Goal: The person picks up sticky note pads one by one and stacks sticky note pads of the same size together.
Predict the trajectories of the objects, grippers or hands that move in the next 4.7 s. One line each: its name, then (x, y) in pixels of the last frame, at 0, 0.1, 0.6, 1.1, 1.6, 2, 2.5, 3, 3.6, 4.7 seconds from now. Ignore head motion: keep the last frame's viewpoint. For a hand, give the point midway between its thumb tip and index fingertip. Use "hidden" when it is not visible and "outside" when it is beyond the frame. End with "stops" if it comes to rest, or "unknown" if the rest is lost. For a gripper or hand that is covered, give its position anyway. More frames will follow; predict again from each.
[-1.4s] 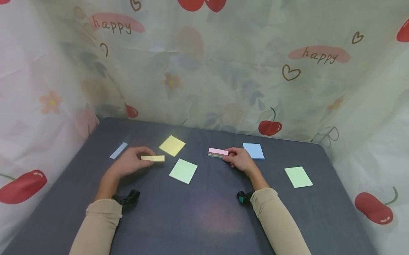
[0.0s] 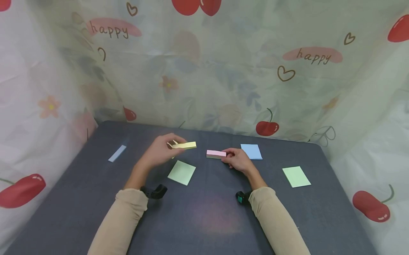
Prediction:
narrow yellow sticky note pad: (185, 145) (188, 144) (198, 144) (204, 143) (209, 145) (213, 146) (215, 146) (217, 145) (217, 144) (216, 151)
left hand: (186, 146) (189, 145) (199, 145) (206, 143) (210, 145) (213, 147) (211, 147) (211, 146) (211, 145) (210, 151)
right hand: (221, 156) (221, 156) (221, 156) (221, 155) (220, 147) (217, 147) (218, 147) (219, 145) (221, 144) (220, 152)

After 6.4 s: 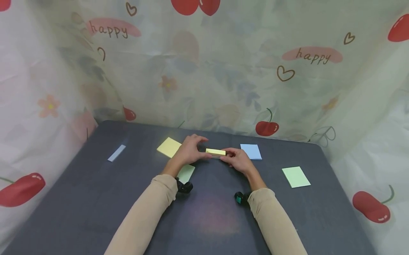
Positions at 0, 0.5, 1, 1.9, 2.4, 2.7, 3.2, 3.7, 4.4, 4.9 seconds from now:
left hand: (210, 147) (208, 142) (195, 139) (160, 137) (137, 138) (125, 139) (117, 147) (120, 153) (122, 152) (127, 152)

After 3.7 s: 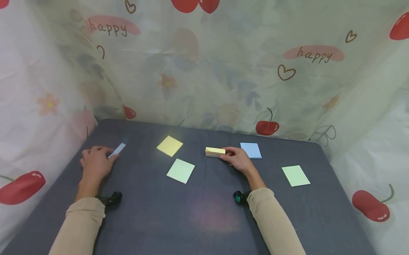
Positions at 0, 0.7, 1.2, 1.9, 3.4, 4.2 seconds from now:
narrow blue sticky note pad: (117, 151) (120, 151) (124, 151) (134, 148) (192, 139) (202, 143)
left hand: (120, 152) (122, 151) (127, 150) (135, 143) (191, 138) (201, 142)

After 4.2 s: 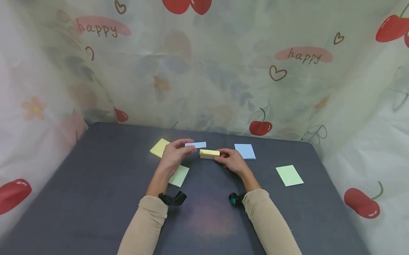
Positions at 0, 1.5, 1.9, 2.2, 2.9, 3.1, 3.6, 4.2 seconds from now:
narrow blue sticky note pad: (196, 145) (203, 150) (207, 150) stops
left hand: (195, 144) (202, 147) stops

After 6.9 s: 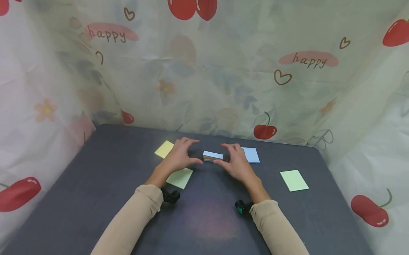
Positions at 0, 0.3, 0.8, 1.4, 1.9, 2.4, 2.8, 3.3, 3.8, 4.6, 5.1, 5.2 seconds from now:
left hand: (201, 151) (192, 153) (179, 162) (176, 170) (176, 172) (178, 173) (180, 170) (182, 171) (181, 170) (180, 171) (180, 175) (180, 175)
right hand: (217, 152) (210, 154) (191, 168) (187, 174) (186, 175) (187, 173) (190, 167) (188, 170) (187, 172) (188, 173) stops

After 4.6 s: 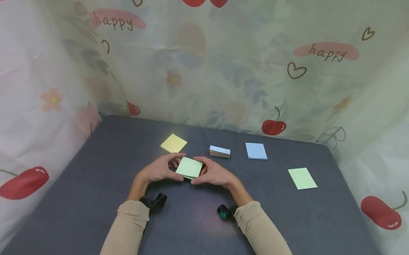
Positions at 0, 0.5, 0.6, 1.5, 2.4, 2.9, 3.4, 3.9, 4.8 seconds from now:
left hand: (186, 165) (186, 169) (186, 169) (185, 165) (172, 141) (174, 142) stops

